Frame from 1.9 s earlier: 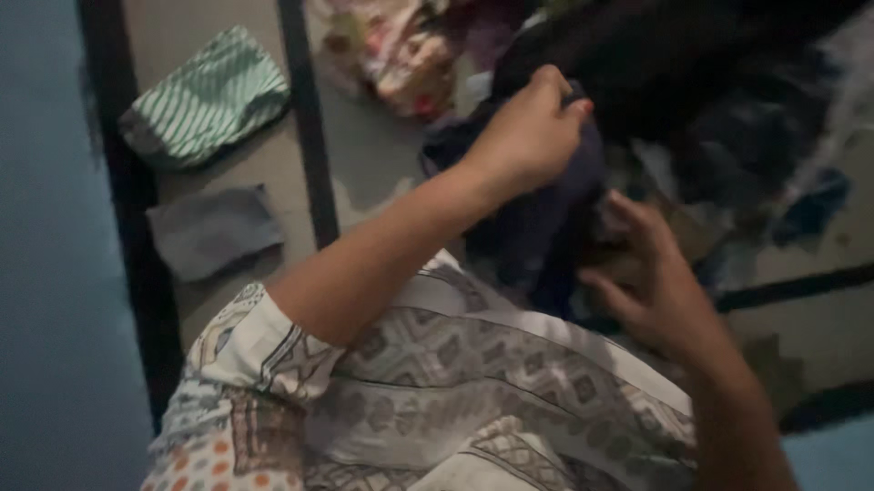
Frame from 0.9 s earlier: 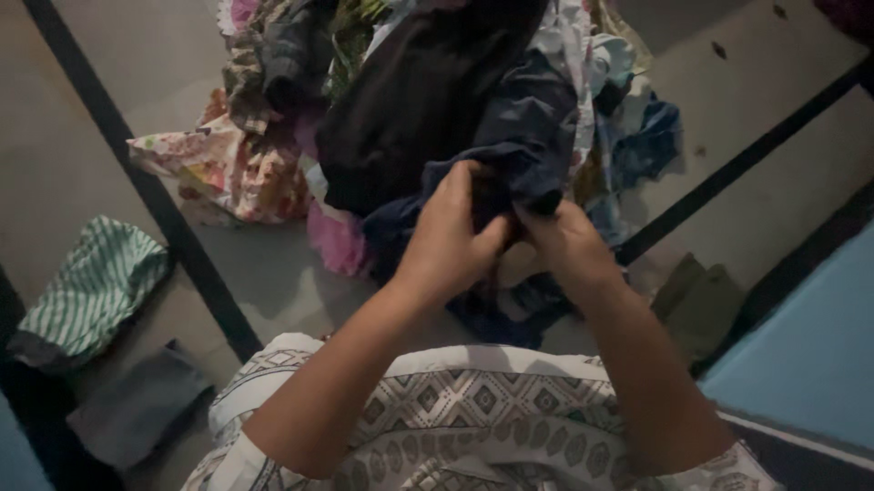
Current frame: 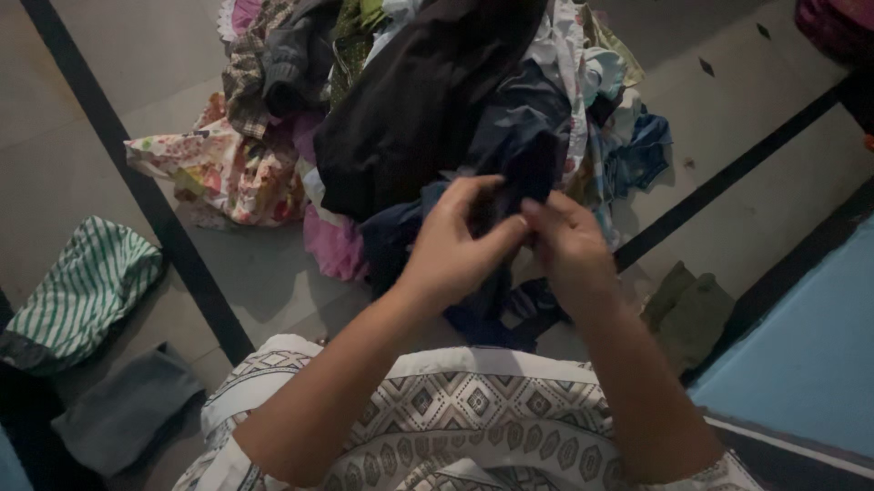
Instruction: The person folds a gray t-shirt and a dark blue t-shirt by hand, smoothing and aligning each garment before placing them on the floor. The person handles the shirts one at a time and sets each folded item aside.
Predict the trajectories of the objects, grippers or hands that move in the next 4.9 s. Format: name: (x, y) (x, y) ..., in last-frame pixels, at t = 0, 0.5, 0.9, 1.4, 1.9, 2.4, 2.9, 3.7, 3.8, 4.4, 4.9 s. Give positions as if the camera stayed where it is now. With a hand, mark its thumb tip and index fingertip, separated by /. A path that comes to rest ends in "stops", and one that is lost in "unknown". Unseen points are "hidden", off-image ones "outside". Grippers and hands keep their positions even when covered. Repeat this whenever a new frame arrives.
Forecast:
dark blue t-shirt: (512, 205) (516, 232) (514, 237) (526, 242) (487, 237) (508, 241) (510, 242) (513, 239) (506, 240) (511, 225) (495, 222)
left hand: (517, 219)/(503, 179) (506, 207)/(510, 192) (429, 164)/(453, 170) (492, 241)/(472, 187) (461, 201)/(468, 185) (449, 215)/(449, 189) (465, 236)/(480, 184) (475, 246)/(478, 218) (458, 229)/(470, 194) (490, 228)/(500, 220) (493, 199)/(496, 188)
right hand: (535, 202)/(519, 210) (553, 198)/(536, 205) (608, 167)/(584, 160) (563, 219)/(552, 204) (519, 236)/(536, 186) (524, 224)/(533, 186) (548, 220)/(538, 189) (539, 218)/(532, 198) (526, 225)/(522, 200) (539, 210)/(534, 187) (533, 220)/(548, 179)

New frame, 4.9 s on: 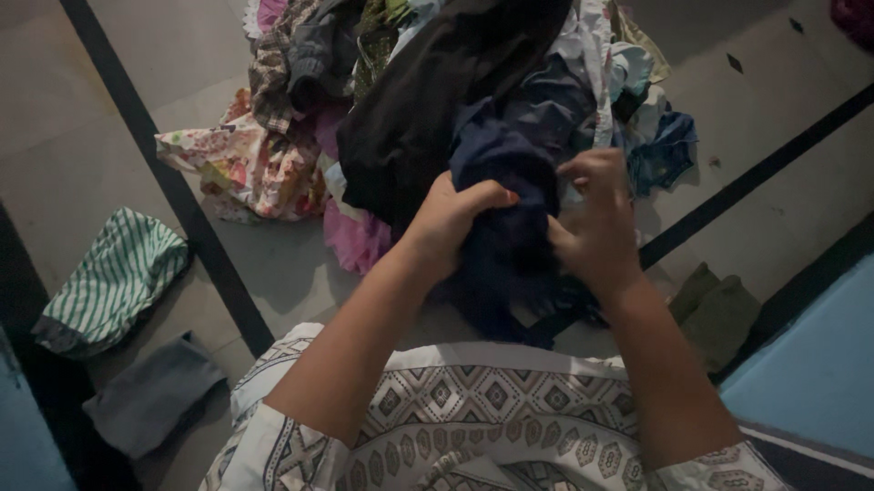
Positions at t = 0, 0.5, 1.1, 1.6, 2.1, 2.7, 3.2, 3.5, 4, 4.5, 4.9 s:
dark blue t-shirt: (508, 218) (503, 219) (500, 235) (506, 227) (492, 220) (555, 214) (541, 195) (492, 214) (536, 223) (541, 223) (527, 205)
left hand: (507, 195)/(510, 184) (497, 177)/(505, 170) (534, 212)/(496, 200) (516, 164)/(524, 184) (530, 183)/(537, 174) (503, 231)/(483, 207) (418, 168)/(414, 147) (499, 185)/(500, 170) (489, 205)/(491, 186) (510, 224)/(502, 183) (502, 184)/(499, 174)
right hand: (546, 217)/(563, 175) (542, 220)/(536, 179) (536, 209)/(537, 194) (543, 212)/(547, 184) (534, 222)/(534, 206) (676, 158)/(656, 159) (712, 157)/(714, 151) (546, 219)/(555, 153) (581, 194)/(566, 174) (575, 197)/(570, 166) (536, 213)/(542, 202)

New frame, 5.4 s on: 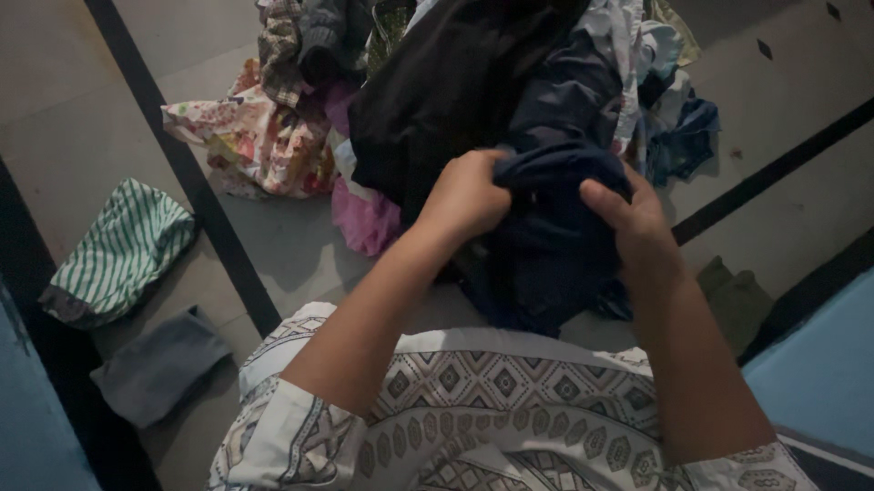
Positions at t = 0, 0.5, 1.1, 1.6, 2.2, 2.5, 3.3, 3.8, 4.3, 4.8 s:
dark blue t-shirt: (553, 218) (530, 215) (542, 188) (545, 178) (541, 172) (533, 172) (481, 213) (519, 237) (581, 233) (574, 234)
left hand: (498, 195)/(516, 163) (548, 162)/(563, 178) (513, 146)/(516, 152) (393, 74)/(402, 90) (385, 96)/(379, 63) (396, 75)/(406, 62) (497, 116)/(506, 88) (554, 162)/(562, 123) (553, 236)/(553, 217) (433, 234)/(449, 217)
right hand: (585, 189)/(575, 160) (539, 191)/(543, 158) (597, 185)/(609, 164) (762, 120)/(735, 127) (779, 148)/(753, 156) (733, 143)/(742, 135) (541, 219)/(529, 200) (544, 187)/(556, 157) (651, 161)/(649, 163) (748, 211)/(730, 207)

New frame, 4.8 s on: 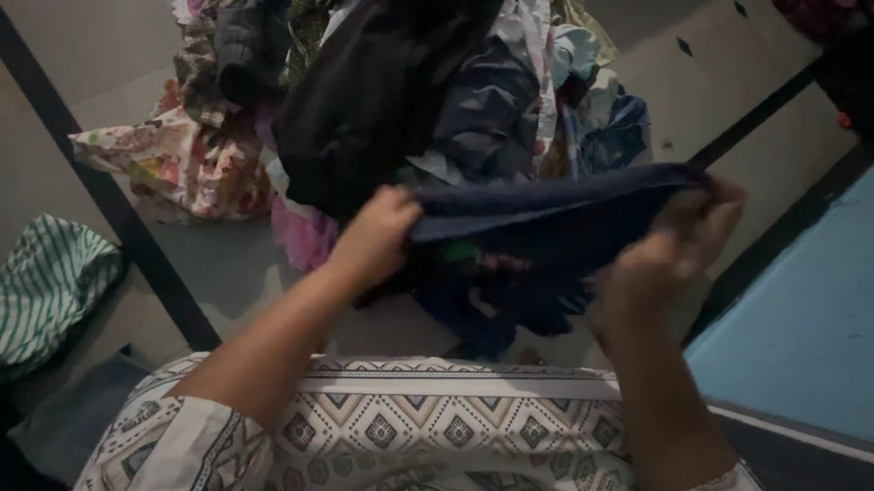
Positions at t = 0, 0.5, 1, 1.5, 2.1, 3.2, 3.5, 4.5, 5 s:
dark blue t-shirt: (539, 225) (516, 212) (505, 174) (462, 192) (468, 189) (499, 218) (492, 231) (491, 163) (492, 90)
left hand: (402, 234)/(418, 216) (367, 178)/(372, 184) (378, 138)/(373, 138) (327, 102)/(319, 93) (295, 105)/(298, 81) (524, 130)/(522, 93) (524, 136)/(524, 92) (446, 53)/(435, 10) (442, 139)/(429, 123)
right hand: (703, 191)/(687, 189) (680, 148)/(670, 146) (694, 135)/(678, 135) (584, 186)/(584, 179) (658, 156)/(656, 160) (538, 156)/(555, 118) (569, 171)/(568, 112) (620, 113)/(618, 79) (533, 155)/(554, 125)

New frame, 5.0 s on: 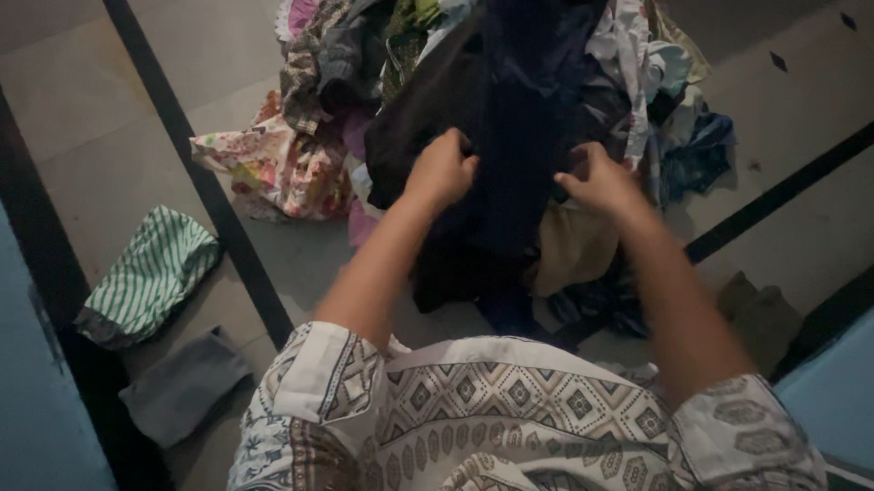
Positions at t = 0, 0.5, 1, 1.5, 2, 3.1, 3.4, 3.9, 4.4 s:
dark blue t-shirt: (526, 116) (532, 121) (541, 153) (520, 185) (519, 152) (530, 157) (528, 141) (530, 136) (490, 121)
left hand: (475, 160)/(463, 144) (504, 137)/(460, 102) (531, 122)/(505, 75) (491, 91)/(449, 38) (497, 132)/(478, 109) (510, 132)/(490, 123) (499, 118)/(488, 76) (489, 149)/(475, 105) (466, 118)/(445, 76)
right hand: (562, 179)/(584, 152) (554, 144)/(584, 114) (605, 129)/(597, 112) (592, 116)/(588, 102) (552, 148)/(570, 99) (575, 141)/(580, 112) (564, 128)/(595, 81) (562, 113)/(581, 85) (518, 152)/(519, 133)

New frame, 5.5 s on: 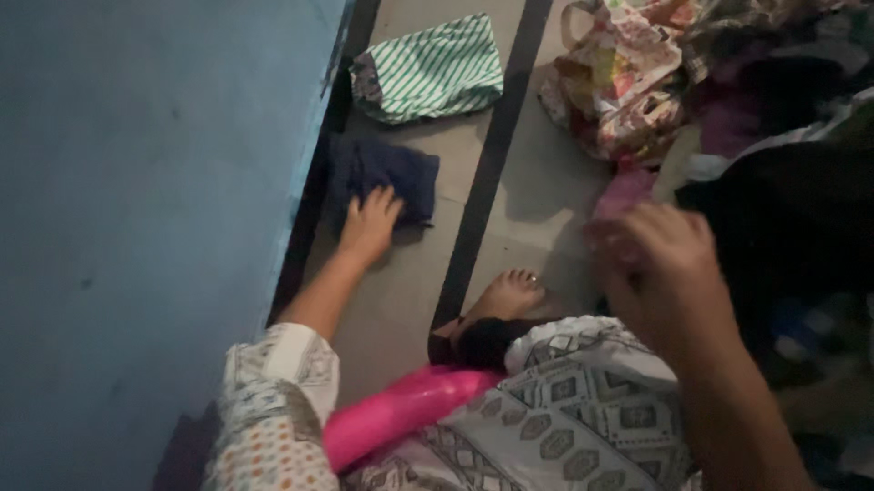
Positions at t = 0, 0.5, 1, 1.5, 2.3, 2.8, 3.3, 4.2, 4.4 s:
dark gray t-shirt: (753, 69) (753, 69) (753, 69) (753, 69) (803, 48) outside outside outside outside
left hand: (386, 222)/(398, 199) (423, 241)/(423, 203) (576, 250)/(574, 222) (835, 170)/(822, 168) (814, 2)/(806, 6) outside outside outside (847, 147)/outside
right hand: (609, 255)/(601, 233) (730, 265)/(735, 251) (849, 379)/(859, 362) (810, 360)/(813, 347) (847, 367)/(841, 351) outside outside outside outside

